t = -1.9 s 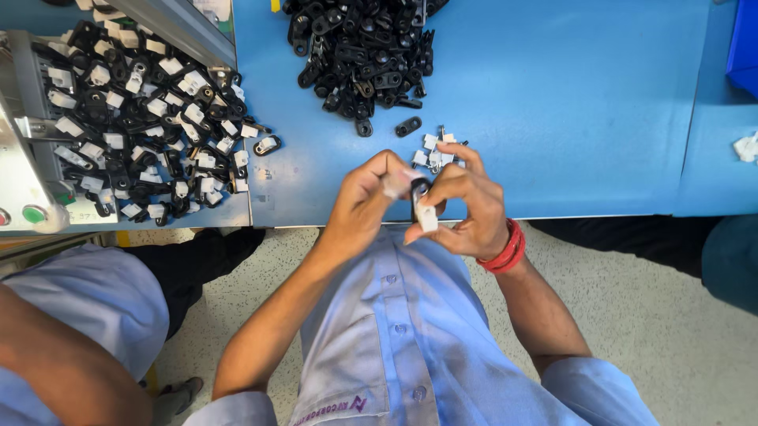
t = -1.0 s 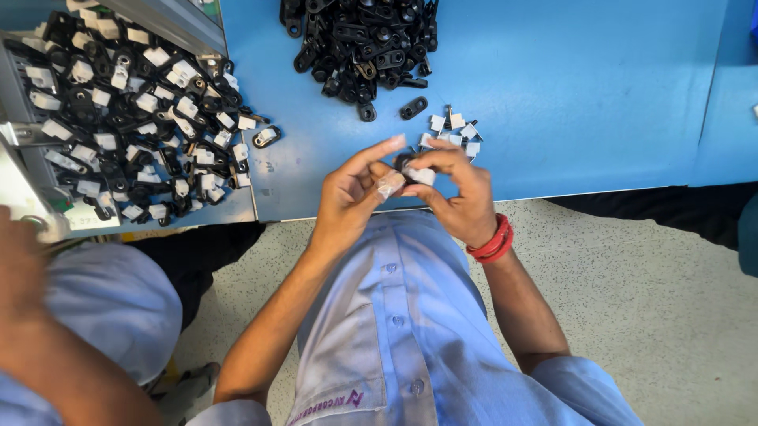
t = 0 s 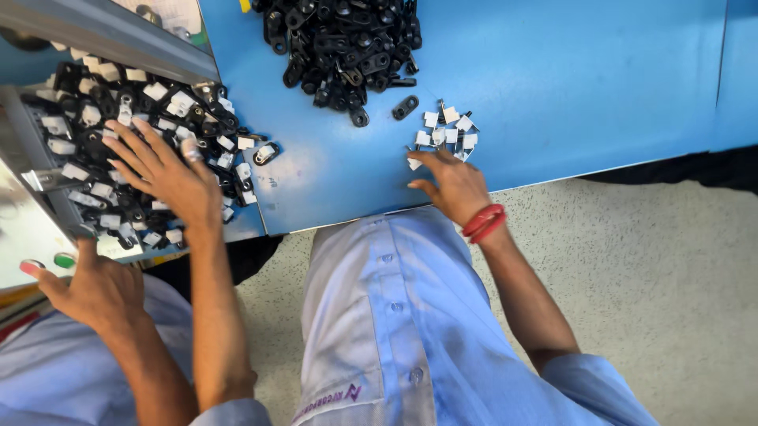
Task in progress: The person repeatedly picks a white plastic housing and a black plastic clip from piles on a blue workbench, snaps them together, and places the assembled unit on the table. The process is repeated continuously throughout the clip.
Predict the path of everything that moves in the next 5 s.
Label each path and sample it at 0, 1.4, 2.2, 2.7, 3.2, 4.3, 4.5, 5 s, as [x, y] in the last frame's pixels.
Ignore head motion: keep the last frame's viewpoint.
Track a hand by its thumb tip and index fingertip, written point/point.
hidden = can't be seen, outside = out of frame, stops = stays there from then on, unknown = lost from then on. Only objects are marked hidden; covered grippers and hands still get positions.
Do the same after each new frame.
white plastic housing: [415, 162] [412, 211] [385, 190] [394, 179] [390, 193] [394, 210] [395, 211] [393, 221]
black plastic clip: [405, 108] [389, 213] [378, 176] [387, 178] [382, 193] [382, 196] [387, 197] [384, 210]
left hand: [185, 139]/[138, 122] [382, 190]/[409, 199] [371, 197]/[369, 169] [366, 188]/[373, 181] [381, 179]/[384, 181] [371, 185]/[373, 189] [376, 178]/[367, 183] [380, 192]/[376, 200]
right hand: [414, 186]/[413, 156] [421, 212]/[414, 201] [387, 198]/[388, 171] [390, 187]/[409, 169] [390, 197]/[400, 179] [382, 228]/[408, 203] [380, 232]/[394, 197] [379, 239]/[393, 207]

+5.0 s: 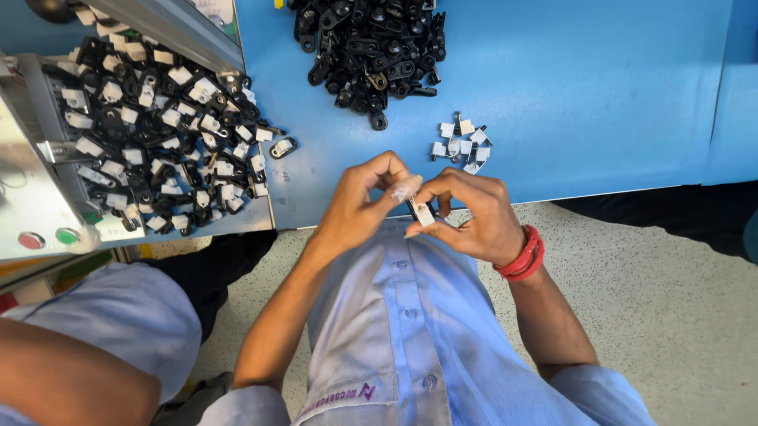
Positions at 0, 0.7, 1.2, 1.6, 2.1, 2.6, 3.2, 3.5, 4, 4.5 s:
white plastic housing: [424, 214] [428, 223] [445, 208] [309, 112] hidden hidden hidden hidden hidden hidden
black plastic clip: [413, 204] [420, 204] [438, 189] hidden hidden hidden hidden hidden hidden hidden
white plastic housing: [471, 168] hidden hidden hidden [447, 174] [437, 163] [415, 171] [446, 225] [449, 186] [441, 198]
black plastic clip: [378, 118] [378, 118] [378, 118] [378, 118] [378, 118] [384, 145] [400, 186] [420, 235] [449, 186] [441, 190]
left hand: [411, 185]/[405, 193] [393, 203]/[407, 194] [412, 201]/[425, 179] [303, 143]/[280, 113] [352, 142]/[336, 123] [375, 159]/[362, 134] [386, 175]/[402, 165] [404, 206]/[447, 213] [420, 201]/[417, 181] [399, 200]/[408, 191]
right hand: [407, 231]/[424, 200] [409, 239]/[432, 206] [423, 226]/[449, 190] [441, 196]/[451, 155] [440, 179]/[455, 168] [435, 172]/[434, 155] [417, 178]/[418, 158] [454, 222]/[448, 214] [440, 195]/[451, 166] [429, 208]/[460, 191]

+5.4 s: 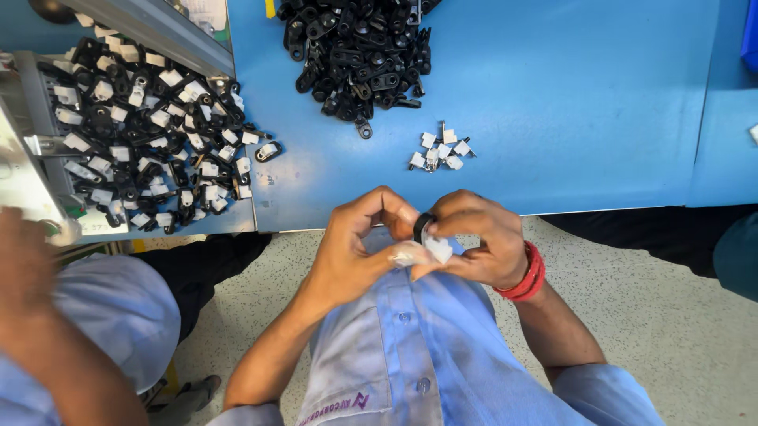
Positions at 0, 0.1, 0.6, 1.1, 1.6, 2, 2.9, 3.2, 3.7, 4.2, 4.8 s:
white plastic housing: [437, 248] [428, 250] [426, 217] [426, 209] [418, 207] [412, 203] [225, 113] hidden hidden hidden hidden
black plastic clip: [423, 227] [418, 232] [415, 197] [416, 191] [413, 187] [397, 199] [225, 127] hidden hidden hidden hidden
white plastic housing: [449, 136] [449, 136] [449, 136] [449, 136] [449, 136] [449, 136] [449, 136] [467, 136] [477, 136] [499, 155] [509, 214]
black plastic clip: [364, 128] [364, 128] [364, 128] [364, 128] [364, 128] [364, 128] [364, 128] [364, 128] [392, 128] [484, 175] [467, 222]
left hand: [422, 247]/[415, 225] [408, 221]/[404, 216] [388, 181]/[395, 184] [393, 198]/[403, 185] [407, 204]/[405, 182] [389, 183]/[395, 176] [218, 135]/[211, 123] [243, 142]/[223, 128] [378, 142]/[354, 119] [442, 186]/[445, 165] [427, 195]/[446, 210]
right hand: [419, 270]/[440, 228] [417, 265]/[427, 234] [413, 235]/[420, 203] [414, 224]/[425, 193] [411, 222]/[426, 190] [403, 217]/[406, 190] [471, 143]/[459, 130] [462, 146]/[458, 135] [454, 143]/[462, 132] [465, 167]/[472, 149] [469, 211]/[464, 202]

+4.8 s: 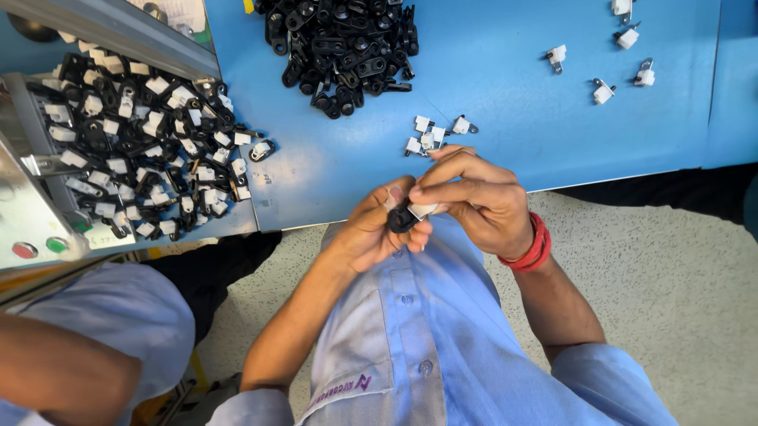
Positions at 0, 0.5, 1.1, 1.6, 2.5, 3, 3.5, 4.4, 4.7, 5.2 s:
white plastic housing: [423, 209] [403, 170] [421, 179] [418, 187] [392, 209] [410, 199] [314, 146] hidden hidden hidden
black plastic clip: [402, 218] [393, 170] [411, 182] [401, 185] [390, 187] [411, 176] [309, 158] hidden hidden hidden
white plastic housing: [461, 125] [461, 125] [461, 125] [461, 125] [461, 125] [461, 125] [461, 125] [415, 147] [398, 161] [382, 211]
black plastic clip: hidden hidden hidden hidden hidden hidden hidden [367, 135] [394, 183] [377, 222]
left hand: [392, 189]/[414, 202] [395, 188]/[377, 165] [389, 189]/[398, 182] [376, 187]/[386, 187] [388, 193]/[389, 179] [403, 192]/[409, 161] [309, 166]/[299, 148] [363, 138]/[354, 124] [373, 191]/[377, 166] [371, 196]/[382, 206]
right hand: [426, 204]/[416, 195] [405, 182]/[406, 151] [412, 188]/[437, 170] [404, 192]/[425, 177] [386, 224]/[404, 198] [402, 214]/[425, 185] [409, 177]/[408, 136] [418, 156]/[417, 137] [404, 169]/[398, 144] [400, 208]/[380, 204]

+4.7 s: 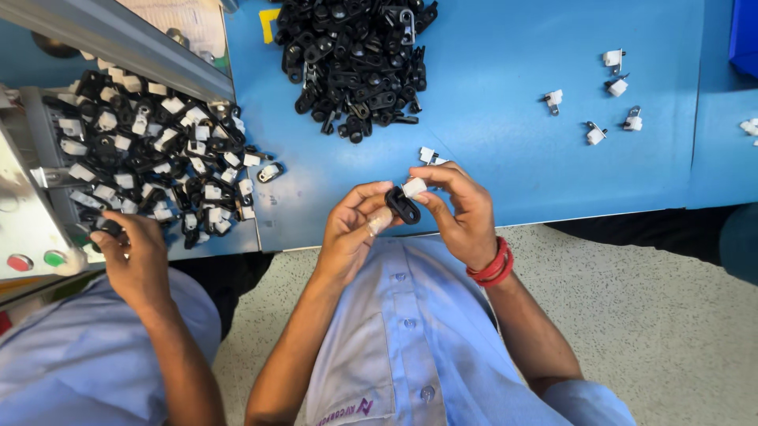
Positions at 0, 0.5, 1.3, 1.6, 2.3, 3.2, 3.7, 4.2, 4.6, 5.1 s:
white plastic housing: [413, 187] [389, 239] [392, 210] [408, 201] [421, 200] [406, 233] [394, 203] hidden hidden hidden
black plastic clip: [403, 206] [384, 243] [396, 202] [411, 206] [417, 200] [416, 205] [389, 192] hidden hidden hidden
white plastic housing: [457, 177] [457, 177] [457, 177] [457, 177] [457, 177] [457, 177] [457, 177] [457, 177] [453, 188] [437, 190]
black plastic clip: hidden hidden hidden hidden hidden hidden hidden [367, 130] [371, 124] [412, 201]
left hand: [382, 213]/[386, 188] [379, 218]/[390, 227] [390, 214]/[393, 202] [385, 218]/[392, 204] [391, 209]/[398, 199] [402, 216]/[412, 198] [382, 208]/[385, 177] [252, 167]/[230, 129] [364, 147]/[378, 126] [399, 206]/[398, 184]
right hand: [416, 193]/[412, 170] [411, 232]/[394, 228] [404, 222]/[406, 201] [418, 208]/[432, 195] [419, 205]/[444, 195] [396, 248]/[424, 213] [393, 218]/[402, 189] [451, 191]/[473, 170] [448, 195]/[461, 182] [426, 200]/[429, 178]

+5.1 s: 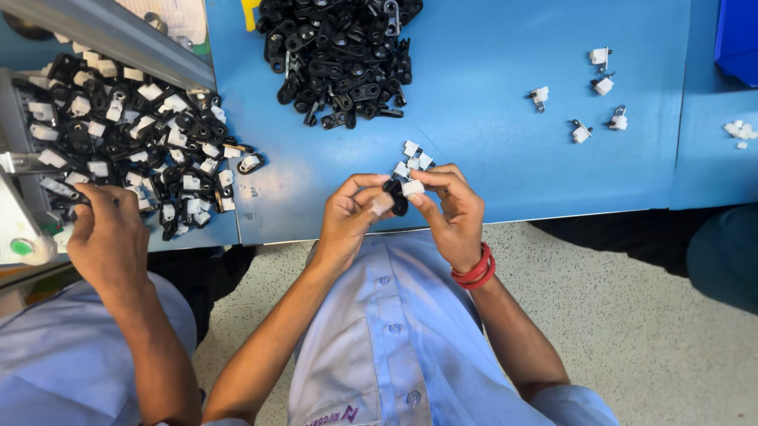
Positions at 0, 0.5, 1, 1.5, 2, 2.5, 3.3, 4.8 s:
white plastic housing: [412, 188] [400, 255] [403, 206] [412, 215] [427, 210] [421, 215] [415, 234] [418, 208]
black plastic clip: [397, 198] [382, 266] [392, 206] [404, 207] [414, 202] [408, 195] [409, 210] [418, 188]
left hand: [383, 203]/[382, 181] [365, 242]/[399, 250] [386, 223]/[383, 210] [397, 214]/[401, 213] [398, 212]/[405, 202] [397, 197]/[404, 193] [391, 217]/[402, 205] [385, 194]/[398, 197]
right hand: [410, 197]/[413, 174] [405, 249]/[400, 245] [405, 216]/[403, 189] [396, 227]/[422, 206] [407, 216]/[437, 197] [405, 225]/[434, 207] [400, 254]/[422, 221] [399, 214]/[430, 197]

